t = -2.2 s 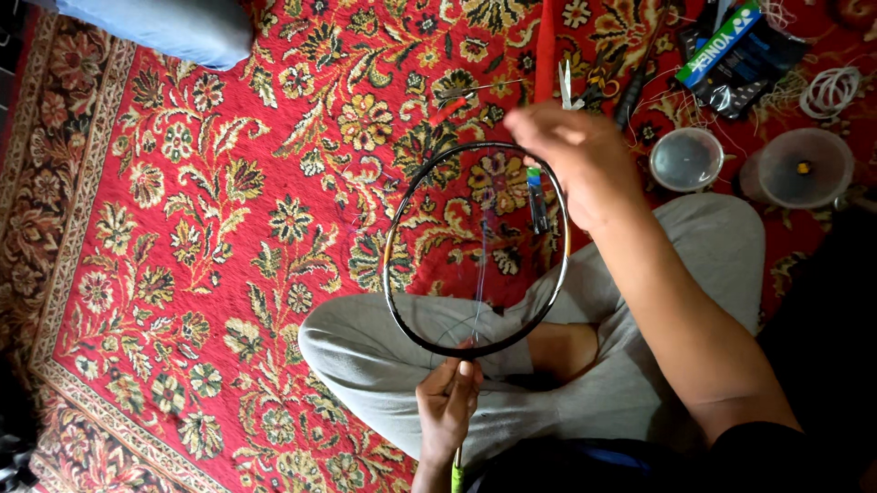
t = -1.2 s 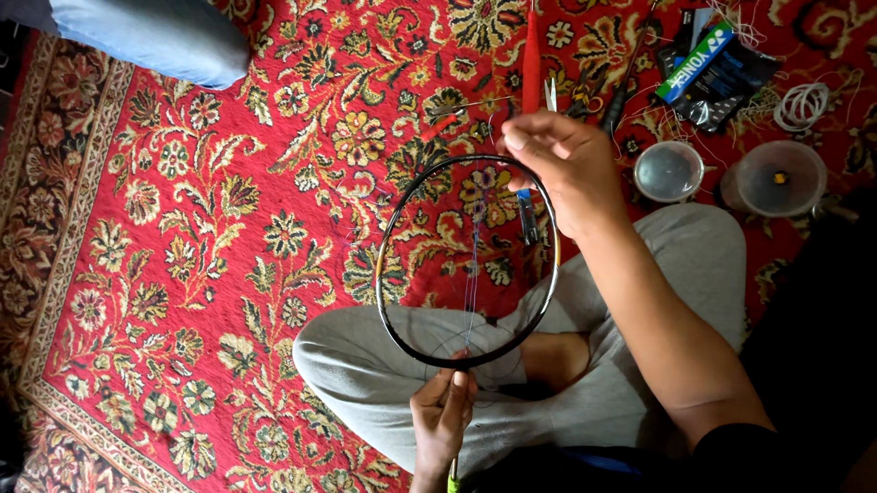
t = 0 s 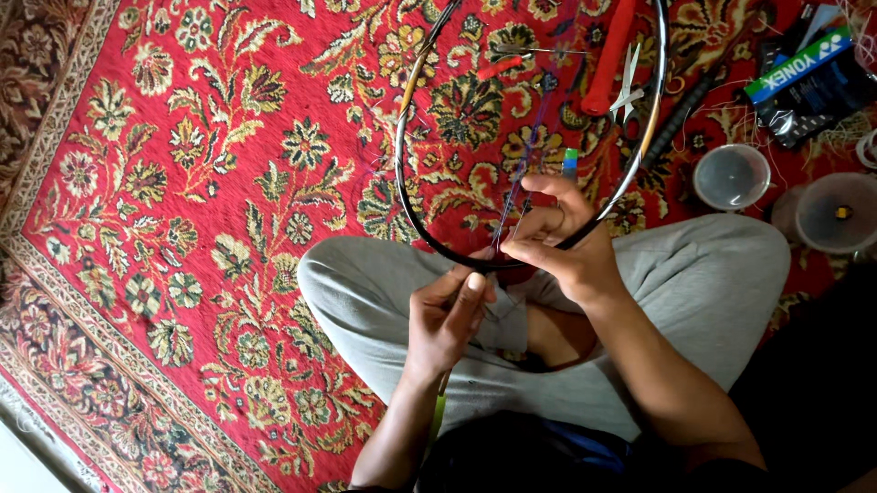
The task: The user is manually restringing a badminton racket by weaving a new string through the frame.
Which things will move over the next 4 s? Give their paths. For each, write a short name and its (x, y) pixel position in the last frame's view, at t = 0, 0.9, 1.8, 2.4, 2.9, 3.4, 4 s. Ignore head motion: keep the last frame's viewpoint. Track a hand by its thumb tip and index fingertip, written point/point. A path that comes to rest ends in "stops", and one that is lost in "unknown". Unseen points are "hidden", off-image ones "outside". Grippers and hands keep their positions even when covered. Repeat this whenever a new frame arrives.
black badminton racket with lime grip: (480, 266) (481, 262) (486, 245) (453, 231) (375, 230) (452, 228) (454, 229)
thin purple racket string: (518, 185) (515, 187) (517, 185) (470, 168) (380, 158) (473, 166) (479, 164)
left hand: (476, 282)/(488, 266) (480, 269)/(499, 269) (480, 258)/(494, 249) (448, 243)/(459, 232) (372, 239)/(386, 250) (447, 245)/(455, 238) (448, 240)/(458, 234)
right hand: (510, 255)/(525, 183) (501, 258)/(502, 264) (530, 256)/(535, 247) (501, 246)/(504, 235) (665, 176)/(665, 176) (501, 249)/(499, 239) (457, 240)/(464, 241)

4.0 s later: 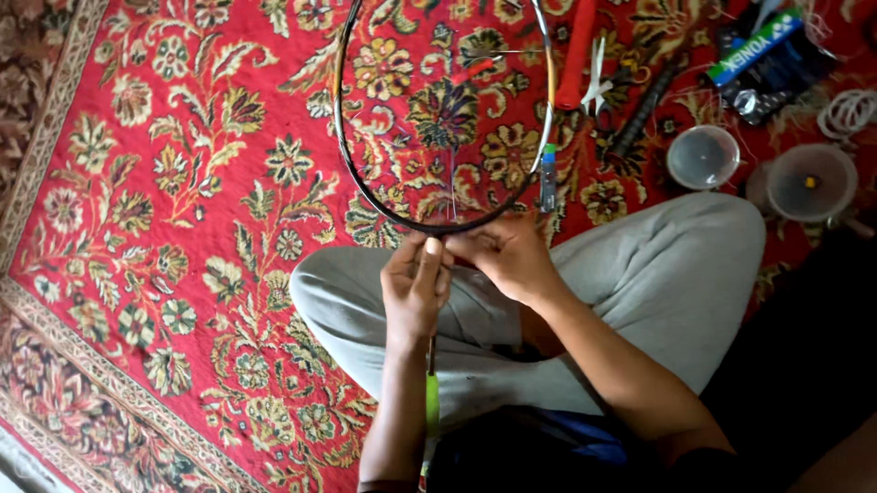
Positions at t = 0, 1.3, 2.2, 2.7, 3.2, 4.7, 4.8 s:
black badminton racket with lime grip: (436, 230) (461, 232) (457, 234) (459, 236) (461, 238) (464, 313) (464, 313)
thin purple racket string: (452, 164) (480, 168) (472, 170) (477, 175) (479, 176) (515, 224) (517, 224)
left hand: (430, 241)/(440, 235) (466, 229)/(482, 243) (458, 253)/(465, 241) (469, 250)/(476, 250) (472, 250)/(479, 250) (475, 319)/(480, 319) (477, 321)/(480, 320)
right hand: (438, 241)/(445, 240) (487, 292)/(487, 292) (497, 254)/(490, 265) (493, 260)/(489, 277) (496, 262)/(489, 276) (568, 136)/(567, 143) (570, 134)/(570, 143)

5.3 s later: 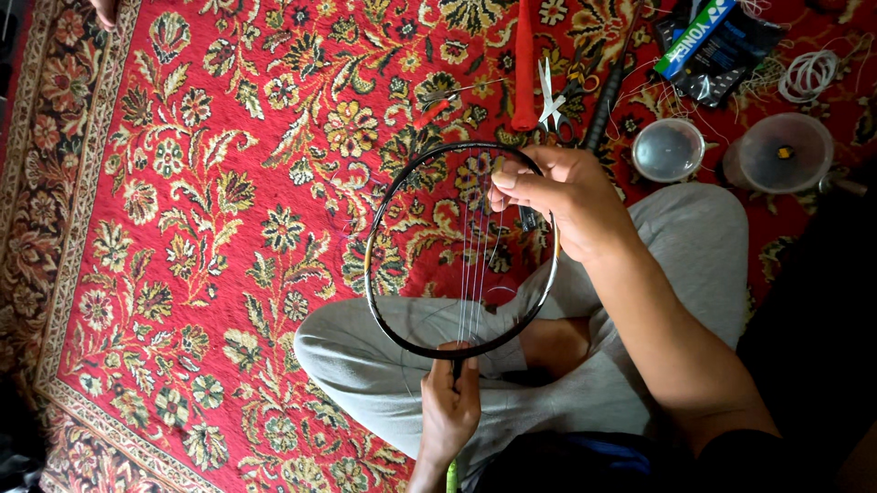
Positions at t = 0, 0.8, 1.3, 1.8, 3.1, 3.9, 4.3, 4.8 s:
black badminton racket with lime grip: (456, 355) (455, 354) (456, 356) (456, 358) (424, 333) (400, 313) (388, 298) (409, 288)
thin purple racket string: (476, 264) (471, 265) (472, 267) (472, 268) (437, 240) (404, 237) (388, 222) (413, 216)
left hand: (471, 360)/(475, 358) (469, 358)/(472, 357) (469, 359)/(473, 358) (470, 361)/(475, 363) (439, 331)/(442, 350) (409, 316)/(416, 324) (401, 293)/(408, 302) (422, 292)/(428, 291)
right hand: (502, 179)/(509, 189) (558, 117)/(549, 115) (530, 129)/(530, 118) (522, 135)/(519, 130) (458, 314)/(446, 245) (495, 292)/(492, 285) (587, 175)/(581, 179) (461, 291)/(476, 278)

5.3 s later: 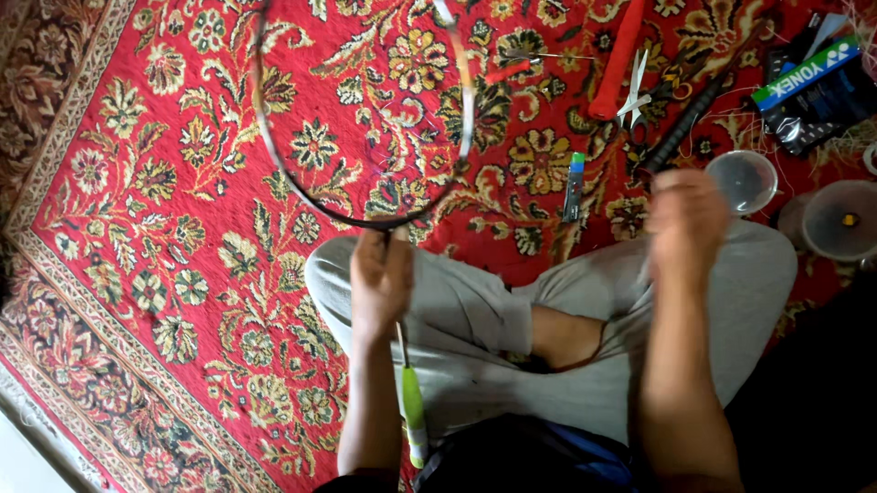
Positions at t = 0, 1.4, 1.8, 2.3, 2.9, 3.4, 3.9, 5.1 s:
black badminton racket with lime grip: (384, 226) (455, 171) (446, 189) (422, 193) (429, 221) (453, 229) (458, 234) (473, 324)
thin purple racket string: (386, 157) (459, 106) (462, 114) (440, 114) (450, 144) (475, 160) (485, 163) (538, 234)
left hand: (404, 230)/(409, 240) (473, 181)/(478, 173) (461, 202)/(470, 188) (446, 202)/(452, 200) (459, 228)/(467, 234) (483, 244)/(489, 252) (489, 246)/(498, 248) (500, 333)/(486, 350)
right hand: (663, 195)/(661, 181) (616, 165)/(578, 134) (498, 276)/(515, 314) (520, 253)/(509, 294) (559, 212)/(535, 227) (512, 252)/(486, 254) (516, 246)/(510, 278) (599, 157)/(604, 168)

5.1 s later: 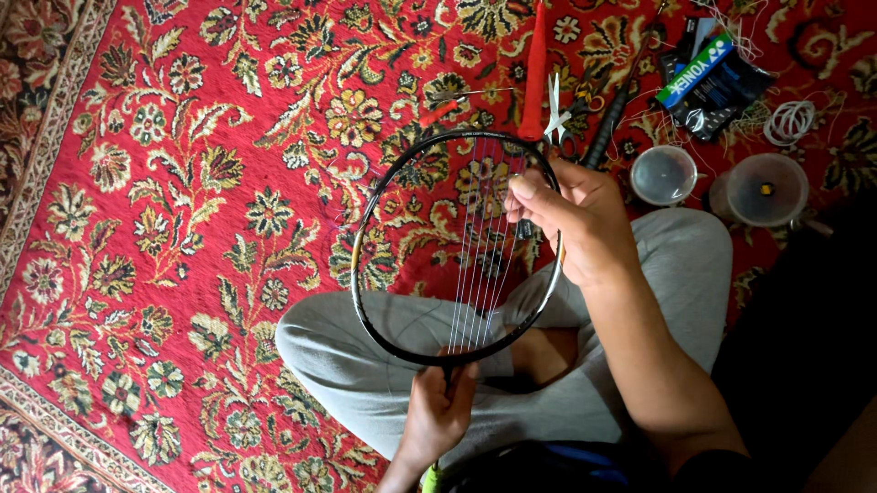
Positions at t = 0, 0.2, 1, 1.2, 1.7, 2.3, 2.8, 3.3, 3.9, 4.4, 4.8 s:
black badminton racket with lime grip: (447, 362) (448, 363) (446, 363) (446, 364) (449, 364) (435, 342) (436, 343) (439, 344) (425, 331) (370, 295) (349, 282)
thin purple racket string: (480, 267) (482, 267) (478, 270) (477, 270) (481, 270) (458, 253) (462, 250) (467, 248) (446, 252) (377, 220) (361, 205)
left hand: (474, 365)/(464, 385) (475, 367)/(451, 395) (474, 365)/(457, 394) (474, 367)/(447, 398) (476, 368)/(449, 398) (462, 349)/(447, 373) (462, 350)/(454, 366) (464, 351)/(449, 371) (443, 341)/(439, 376) (398, 294)/(407, 312) (376, 278)/(382, 291)
right hand: (517, 189)/(524, 198) (527, 172)/(527, 143) (570, 136)/(569, 130) (572, 137)/(567, 130) (545, 171)/(548, 158) (484, 311)/(471, 247) (483, 310)/(472, 251) (487, 316)/(473, 261) (490, 322)/(486, 320) (522, 218)/(519, 199) (520, 209)/(521, 206)

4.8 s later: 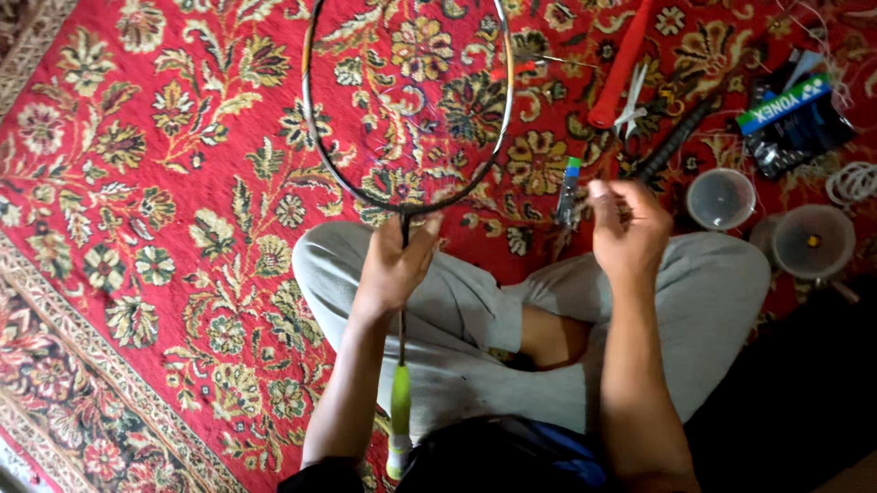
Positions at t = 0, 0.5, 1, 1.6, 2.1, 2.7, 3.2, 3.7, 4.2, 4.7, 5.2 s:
black badminton racket with lime grip: (406, 211) (461, 116) (410, 156) (420, 173) (308, 161) (447, 213) (462, 218) (465, 224) (478, 244) (475, 300) (477, 305)
thin purple racket string: (428, 137) (483, 62) (416, 88) (426, 103) (303, 76) (496, 136) (503, 145) (506, 155) (522, 181) (547, 215) (561, 220)
left hand: (434, 215)/(437, 229) (492, 117)/(493, 133) (445, 179)/(468, 146) (457, 183)/(465, 171) (362, 176)/(363, 165) (498, 244)/(503, 243) (510, 230)/(500, 245) (510, 240)/(497, 244) (521, 261)/(515, 273) (514, 310)/(485, 328) (517, 316)/(507, 330)
right hand: (592, 187)/(594, 185) (626, 87)/(569, 106) (502, 270)/(497, 277) (462, 327)/(501, 350) (649, 226)/(636, 210) (532, 223)/(523, 218) (547, 227)/(549, 215) (536, 233)/(537, 230) (541, 240)/(536, 229) (617, 152)/(619, 159) (636, 150)/(637, 160)

